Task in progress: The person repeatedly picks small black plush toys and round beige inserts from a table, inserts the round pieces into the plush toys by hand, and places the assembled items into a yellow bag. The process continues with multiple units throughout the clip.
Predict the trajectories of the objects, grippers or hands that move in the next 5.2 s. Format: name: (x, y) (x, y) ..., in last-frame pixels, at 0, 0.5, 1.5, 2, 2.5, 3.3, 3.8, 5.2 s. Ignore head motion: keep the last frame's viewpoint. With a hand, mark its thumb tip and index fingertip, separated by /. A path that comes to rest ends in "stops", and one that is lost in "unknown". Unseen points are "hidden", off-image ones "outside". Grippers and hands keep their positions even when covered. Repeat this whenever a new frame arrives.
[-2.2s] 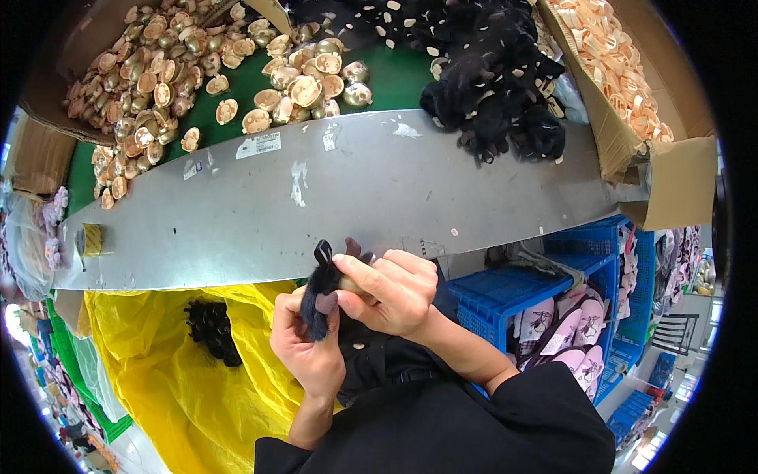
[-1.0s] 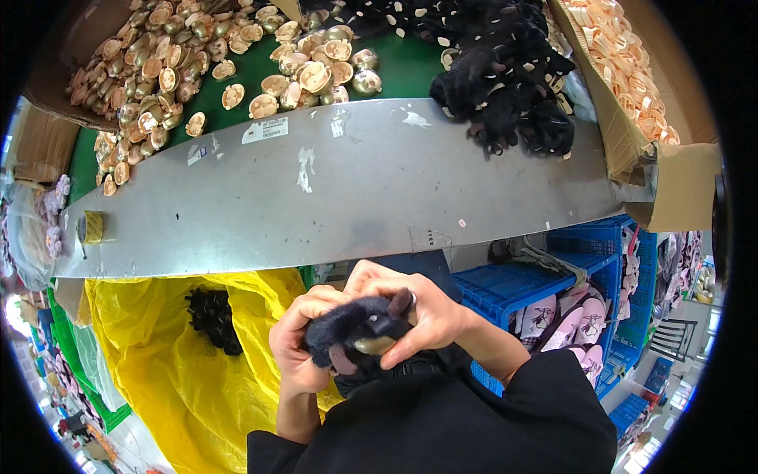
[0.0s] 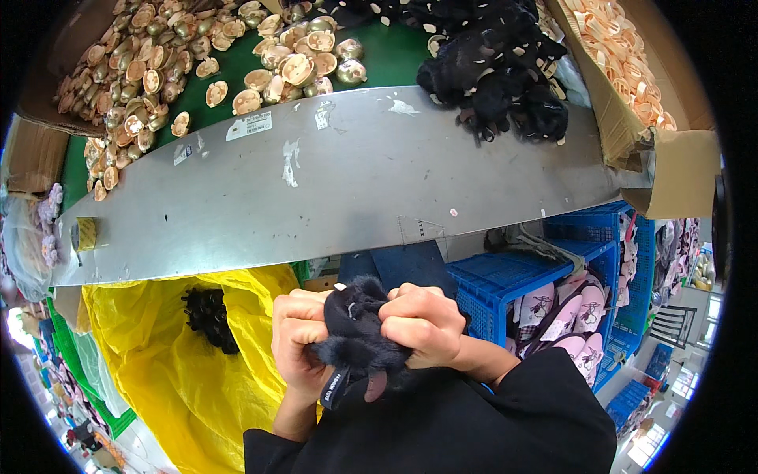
black plush toy: (358, 332) (340, 332) (346, 332) (341, 300) (353, 282) (325, 253) (327, 255) (324, 292)
round beige slotted insert: hidden hidden hidden hidden hidden (549, 84) (520, 102) (360, 289)
left hand: (375, 339)/(332, 336) (361, 332)/(323, 341) (354, 330)/(318, 317) (345, 299)/(304, 265) (375, 305)/(342, 241) (346, 258)/(320, 225) (336, 250)/(313, 225) (355, 296)/(341, 276)
right hand: (367, 333)/(377, 328) (343, 345)/(355, 325) (366, 324)/(355, 297) (369, 308)/(368, 283) (390, 269)/(385, 222) (547, 89)/(553, 89) (529, 115)/(532, 114) (329, 238)/(333, 240)

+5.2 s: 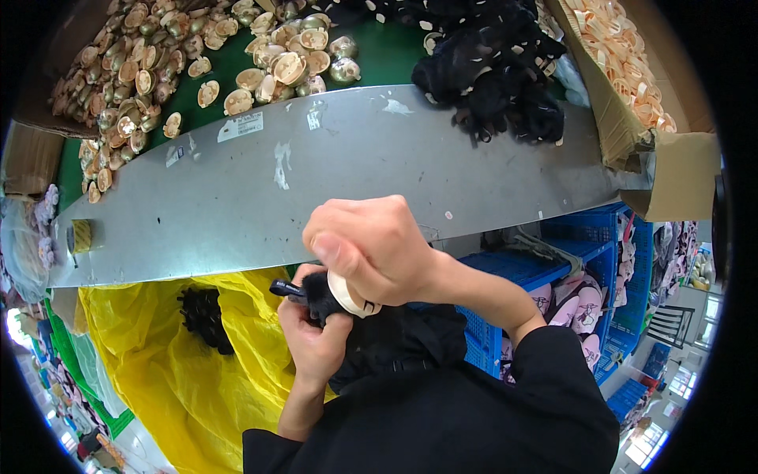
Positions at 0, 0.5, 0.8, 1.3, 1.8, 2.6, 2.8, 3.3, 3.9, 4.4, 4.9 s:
black plush toy: (317, 296) (325, 295) (330, 299) (316, 284) (301, 266) (303, 255) (312, 260) (322, 260) (164, 337) hidden hidden
round beige slotted insert: (352, 296) (355, 310) (356, 298) (346, 291) (320, 279) (317, 273) (325, 276) hidden hidden hidden hidden
gold domed face piece: (238, 102) (238, 102) (238, 102) (238, 102) (238, 102) (238, 102) (238, 102) (238, 102) (238, 102) (247, 113) (363, 86)
left hand: (347, 302)/(333, 281) (338, 284)/(323, 272) (335, 287)/(332, 280) (322, 274)/(318, 273) (288, 271)/(287, 271) (299, 273)/(294, 280) (309, 275)/(300, 282) (315, 288)/(307, 290) (171, 375)/(166, 373) (291, 266)/(290, 267) (269, 253)/(280, 246)
right hand: (319, 245)/(324, 246) (358, 274)/(345, 271) (357, 230)/(354, 279) (359, 210)/(343, 264) (311, 290)/(342, 269) (318, 294)/(317, 232) (322, 295)/(323, 246) (334, 270)/(342, 239) (355, 186)/(357, 180) (250, 117)/(248, 102) (362, 70)/(350, 79)

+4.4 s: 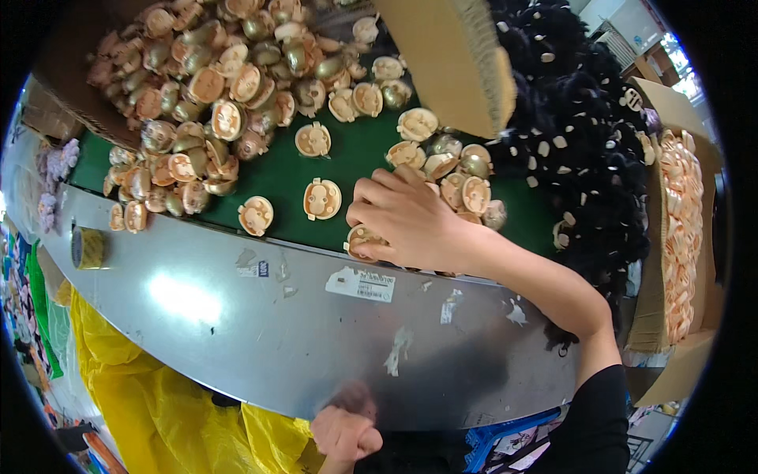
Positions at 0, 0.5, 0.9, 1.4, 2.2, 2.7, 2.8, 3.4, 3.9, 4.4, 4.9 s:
gold domed face piece: (364, 243) (521, 314) hidden hidden (497, 453) (457, 453) (470, 449) (461, 456) (453, 462) outside outside
black plush toy: (584, 298) (584, 298) (550, 265) (537, 242) (405, 457) outside outside (419, 472) outside outside outside
left hand: (363, 417)/(363, 419) (349, 408)/(358, 399) (351, 421)/(357, 413) (390, 443)/(396, 434) (404, 445)/(397, 428) outside/(380, 438) outside/(378, 447) outside/(392, 444) outside/(388, 444) outside/(387, 459) outside/(369, 444)
right hand: (362, 245)/(365, 223) (523, 283)/(512, 294) (561, 274)/(570, 260) (552, 235)/(556, 222) (459, 466)/(463, 439) (437, 447)/(438, 447) (448, 444)/(445, 443) (433, 446)/(421, 435) (427, 465)/(416, 457) outside outside

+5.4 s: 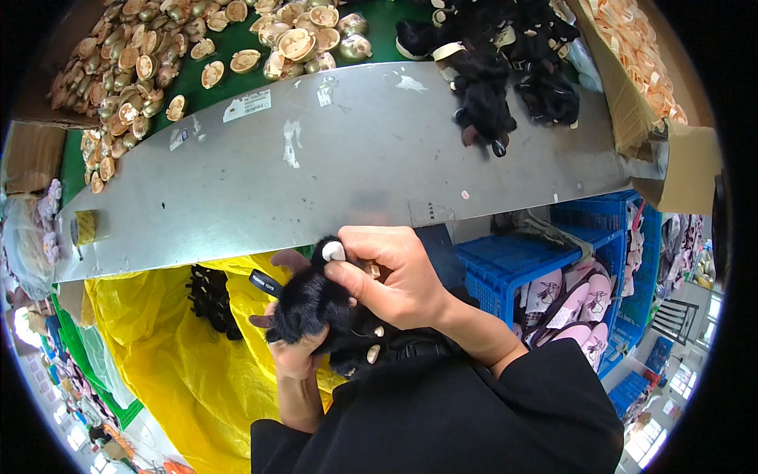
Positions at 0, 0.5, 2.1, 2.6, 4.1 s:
gold domed face piece: (372, 271) (378, 264) (339, 254) (342, 274) (343, 250)
black plush toy: (317, 306) (304, 287) (300, 275) (309, 274) (321, 287)
left hand: (323, 331)/(308, 271) (319, 279)/(295, 244) (317, 282)/(307, 261) (320, 281)/(321, 264) (324, 297)/(318, 265)
right hand: (329, 272)/(349, 278) (367, 235)/(357, 253) (330, 251)/(330, 231) (328, 287)/(327, 243) (334, 245)/(325, 233)

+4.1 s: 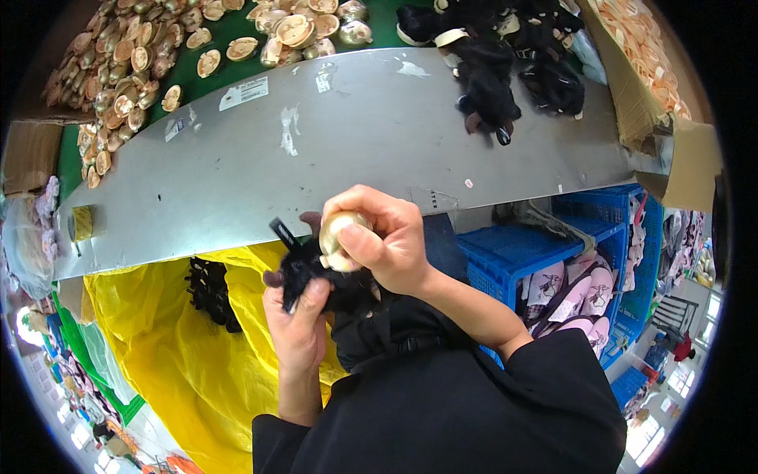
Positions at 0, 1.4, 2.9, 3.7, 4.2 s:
black plush toy: (320, 278) (305, 265) (314, 376) (327, 315) (340, 275)
left hand: (323, 289)/(317, 256) (327, 271)/(312, 271) (309, 392)/(289, 357) (356, 330)/(308, 332) (330, 310)/(293, 226)
right hand: (334, 235)/(324, 223) (306, 265)/(305, 237) (339, 367)/(336, 365) (338, 323)/(344, 308) (359, 299)/(355, 276)

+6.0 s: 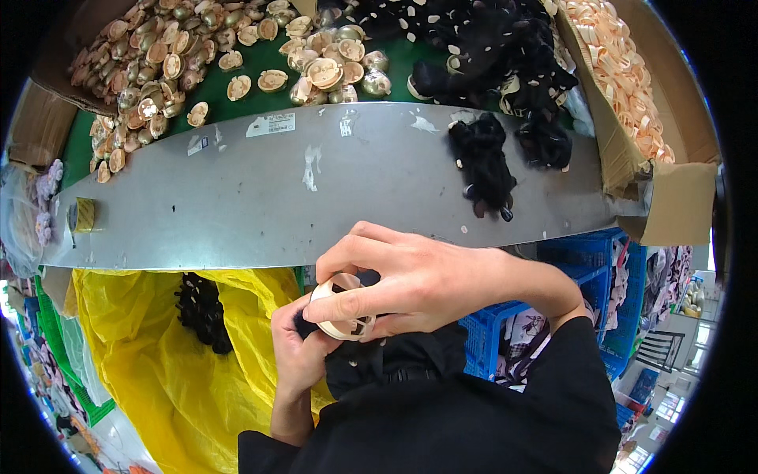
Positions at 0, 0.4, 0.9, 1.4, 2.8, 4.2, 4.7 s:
black plush toy: (308, 322) (321, 328) (293, 315) (297, 271) (288, 290) (178, 351) hidden
round beige slotted insert: (343, 307) (349, 306) (319, 304) (316, 286) hidden hidden hidden
left hand: (338, 324)/(342, 306) (357, 325)/(346, 306) (318, 302)/(284, 287) (288, 276)/(290, 277) (286, 308)/(280, 318) (220, 347)/(232, 352) (269, 301)/(266, 317)
right hand: (366, 331)/(317, 320) (364, 341)/(336, 313) (291, 249)/(316, 284) (300, 290)/(335, 275) (286, 251)/(287, 241) (508, 129)/(514, 147) (480, 186)/(495, 179)

